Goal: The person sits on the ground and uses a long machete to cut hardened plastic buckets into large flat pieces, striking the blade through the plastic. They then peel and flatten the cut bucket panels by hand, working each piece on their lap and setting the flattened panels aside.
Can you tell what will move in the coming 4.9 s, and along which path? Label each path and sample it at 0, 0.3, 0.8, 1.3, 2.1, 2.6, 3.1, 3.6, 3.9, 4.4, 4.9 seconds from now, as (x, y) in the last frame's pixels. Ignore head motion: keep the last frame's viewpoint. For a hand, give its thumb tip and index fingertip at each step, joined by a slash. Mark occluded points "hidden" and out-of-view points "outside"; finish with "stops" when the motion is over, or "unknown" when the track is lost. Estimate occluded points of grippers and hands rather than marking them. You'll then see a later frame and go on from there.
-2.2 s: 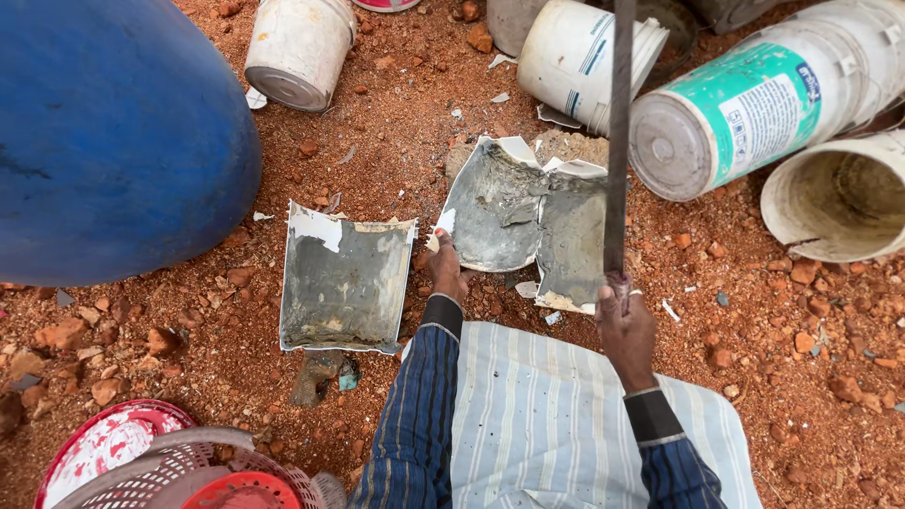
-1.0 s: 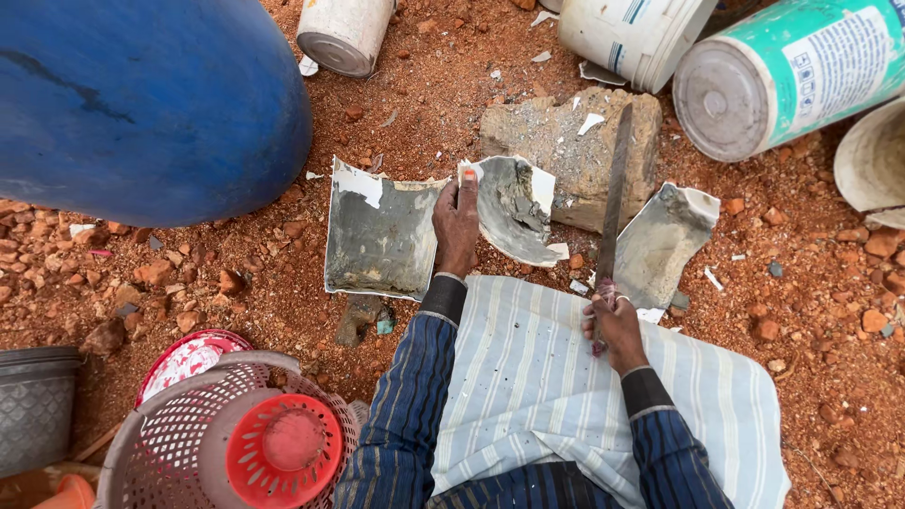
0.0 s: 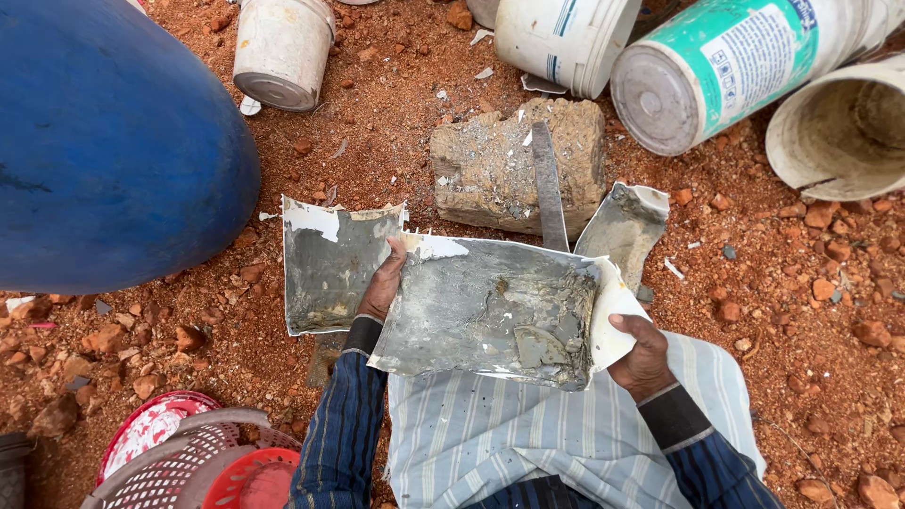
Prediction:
cut bucket panel with yellow label: (495, 311) (506, 313) (542, 261) (498, 266) (504, 286) (504, 283) (506, 286) (506, 288) (504, 279) (517, 277) (516, 270)
left hand: (395, 238)/(418, 229) (420, 246)/(431, 257) (470, 234)/(482, 226) (462, 249)/(464, 245) (477, 271)/(474, 270) (473, 275)/(477, 272) (471, 277)/(473, 270) (479, 274)/(479, 259) (475, 263)/(472, 255) (477, 287)/(482, 298) (482, 276)/(484, 274)
right hand: (615, 321)/(593, 284) (622, 326)/(604, 294) (637, 275)/(655, 260) (485, 323)/(485, 297) (493, 336)/(491, 327) (486, 329)/(495, 326) (485, 318)/(496, 327) (483, 315)/(491, 333) (468, 310)/(477, 323) (478, 288)/(470, 299) (502, 300)/(495, 299)

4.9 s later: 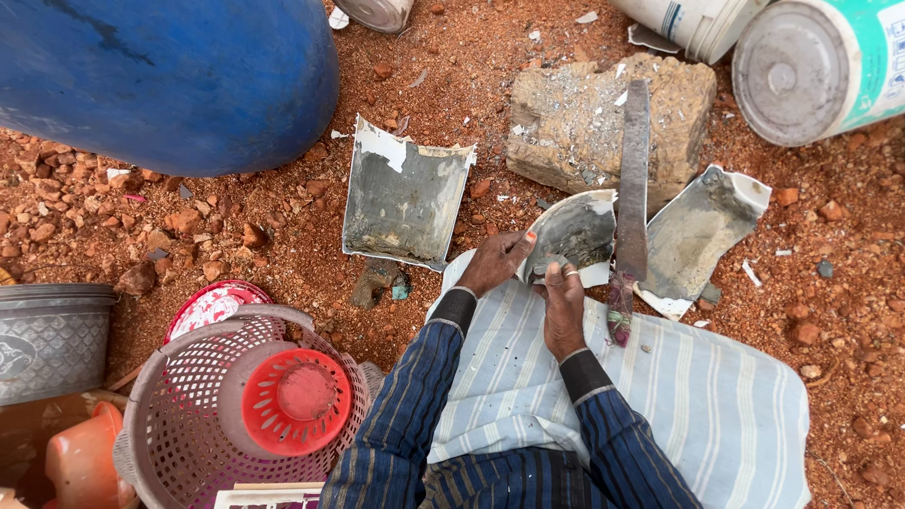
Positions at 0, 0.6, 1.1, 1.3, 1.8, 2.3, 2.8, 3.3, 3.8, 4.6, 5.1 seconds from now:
long machete: (631, 209) (631, 209) (631, 209) (631, 209) (631, 209) (631, 209) (631, 209) (641, 204) (616, 203) (591, 143) (868, 155)
cut bucket panel with yellow label: (573, 238) (574, 226) (564, 244) (575, 236) (594, 234) (599, 245) (582, 230) (566, 126) (535, 155) (538, 172) (538, 159)
gray dried paint flake: hidden (556, 255) (712, 237) (832, 326) stops
left hand: (535, 237)/(537, 235) (541, 233)/(531, 254) (516, 226)/(517, 230) (529, 205)/(529, 215) (555, 243)/(561, 234) (563, 253)/(562, 251) (568, 188)/(551, 205) (523, 199)/(537, 162) (511, 190)/(475, 193) (531, 211)/(506, 229) (521, 192)/(495, 213)
right hand: (551, 265)/(543, 263) (562, 241)/(563, 248) (746, 230)/(716, 232) (722, 261)/(694, 233) (557, 223)/(564, 228) (574, 248)/(565, 254) (639, 237)/(678, 215) (624, 274)/(638, 278) (606, 298)/(596, 288) (592, 219)/(590, 241) (716, 186)/(707, 187)

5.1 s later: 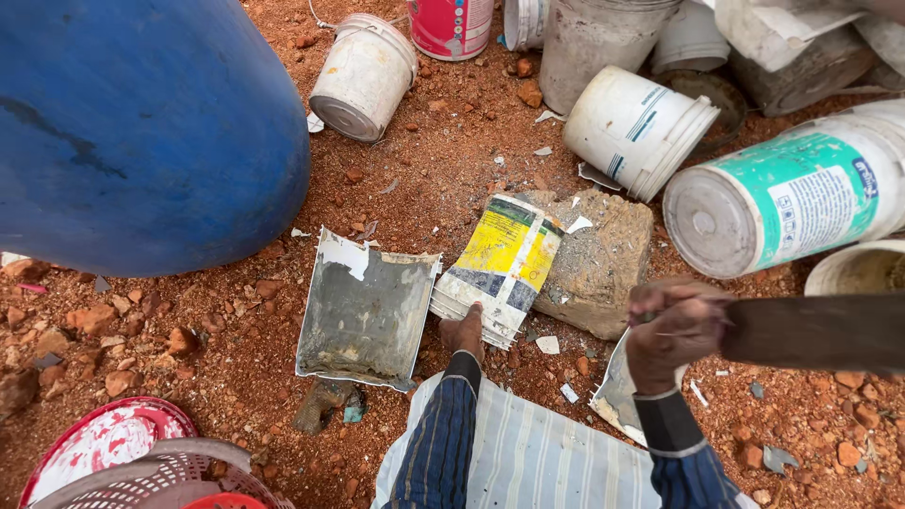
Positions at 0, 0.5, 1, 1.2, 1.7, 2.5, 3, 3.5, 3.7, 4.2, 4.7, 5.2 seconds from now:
long machete: (820, 332) (850, 215) (727, 140) (830, 359) (594, 271) (612, 322) stops
cut bucket panel with yellow label: (498, 269) (492, 246) (489, 240) (497, 234) (512, 242) (572, 341) (563, 391) (544, 399) (543, 394) (576, 410) (557, 412) (554, 414)
left hand: (481, 300)/(453, 318) (460, 262)/(430, 271) (456, 252)/(421, 257) (466, 241)/(433, 245) (477, 253)/(455, 251) (549, 424)/(559, 402) (540, 294)/(535, 280) (499, 291)/(487, 289) (476, 290)/(467, 294) (607, 449)/(616, 413) (602, 466)/(623, 420) (583, 405)/(603, 401)
right hand: (671, 320)/(660, 316) (714, 268)/(688, 270) (679, 294)/(653, 308) (671, 328)/(654, 329) (590, 378)/(586, 390) (590, 412)/(593, 397) (630, 473)/(623, 437) (633, 468)/(618, 417) (652, 447)/(631, 414) (681, 416)/(656, 429) (636, 355)/(606, 366) (603, 354)/(591, 374)

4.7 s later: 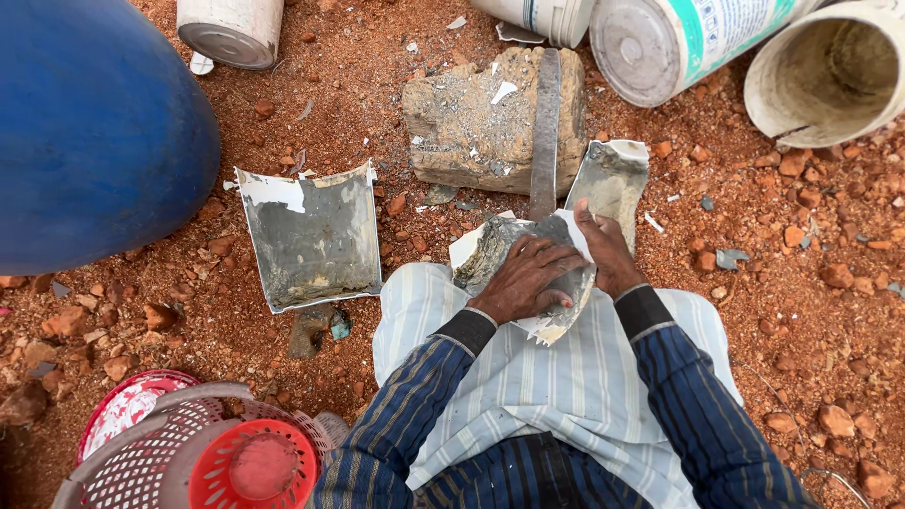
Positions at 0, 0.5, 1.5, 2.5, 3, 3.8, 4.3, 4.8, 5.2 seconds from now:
cut bucket panel with yellow label: (526, 276) (525, 279) (556, 274) (547, 237) (547, 260) (593, 271) (605, 269) (621, 267) (619, 267)
left hand: (572, 308)/(583, 263) (549, 264)/(565, 253) (470, 230)/(462, 224) (471, 223)/(467, 209) (466, 254)/(464, 234) (515, 239)/(511, 248) (542, 230)/(542, 220) (572, 210)/(567, 205) (576, 200)/(570, 211)
right hand: (586, 202)/(565, 222) (557, 211)/(553, 235) (665, 235)/(627, 231) (514, 250)/(509, 249) (468, 250)/(477, 265) (558, 274)/(547, 273) (561, 287)/(559, 254) (565, 263)/(547, 242) (576, 258)/(555, 238)

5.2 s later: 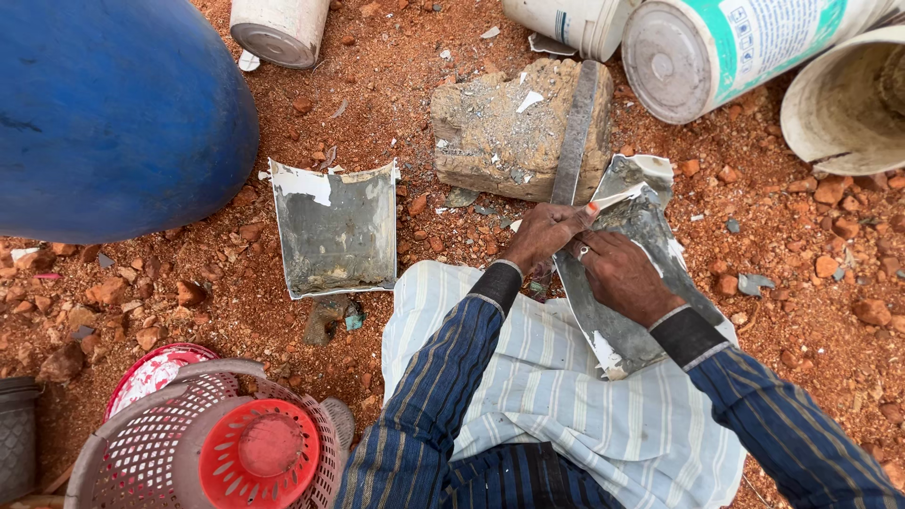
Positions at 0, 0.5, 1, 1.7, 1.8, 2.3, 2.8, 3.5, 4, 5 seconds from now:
cut bucket panel with yellow label: (633, 283) (638, 281) (636, 283) (640, 286) (640, 286) (646, 286) (617, 282) (609, 291) (615, 302) (615, 305)
dark dried paint strip: hidden hidden hidden hidden hidden (596, 275) (744, 328) outside stops
left hand: (594, 212)/(588, 223) (592, 219)/(589, 221) (601, 230)/(587, 216) (576, 210)/(566, 235) (578, 213)/(562, 239) (588, 221)/(583, 234) (560, 215)/(564, 213) (570, 260)/(571, 220) (583, 254)/(587, 233) (578, 238)/(575, 227)
right hand: (590, 270)/(570, 248) (587, 286)/(575, 257) (568, 249)/(573, 259) (566, 251)/(583, 271) (571, 254)/(584, 273) (583, 271)/(593, 283) (772, 325)/(729, 309) (613, 229)/(628, 226) (582, 261)/(625, 234) (578, 249)/(606, 221)

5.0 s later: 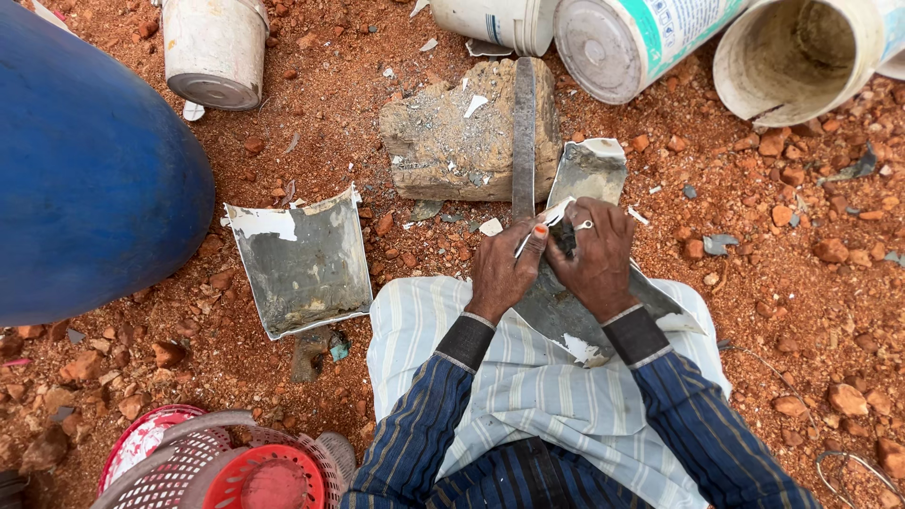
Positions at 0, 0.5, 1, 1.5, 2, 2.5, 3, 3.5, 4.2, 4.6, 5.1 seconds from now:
crumpled gray-green paint skin: hidden hidden hidden hidden hidden hidden hidden (583, 240) (594, 252) (608, 262) (616, 369)
left hand: (543, 228)/(540, 219) (538, 224)/(532, 222) (531, 211)/(529, 221) (553, 202)/(551, 211) (568, 198)/(563, 208) (562, 190)/(553, 196) (567, 225)/(568, 203) (568, 230)/(567, 203) (541, 207)/(536, 209) (553, 201)/(547, 203) (560, 197)/(557, 198)
right hand: (546, 239)/(568, 208) (547, 246)/(560, 210) (559, 235)/(559, 208) (575, 243)/(574, 210) (578, 212)/(580, 205) (596, 239)/(588, 222) (628, 234)/(628, 236) (589, 215)/(569, 223) (576, 244)/(572, 253) (588, 260)/(582, 272) (588, 363)/(585, 366)

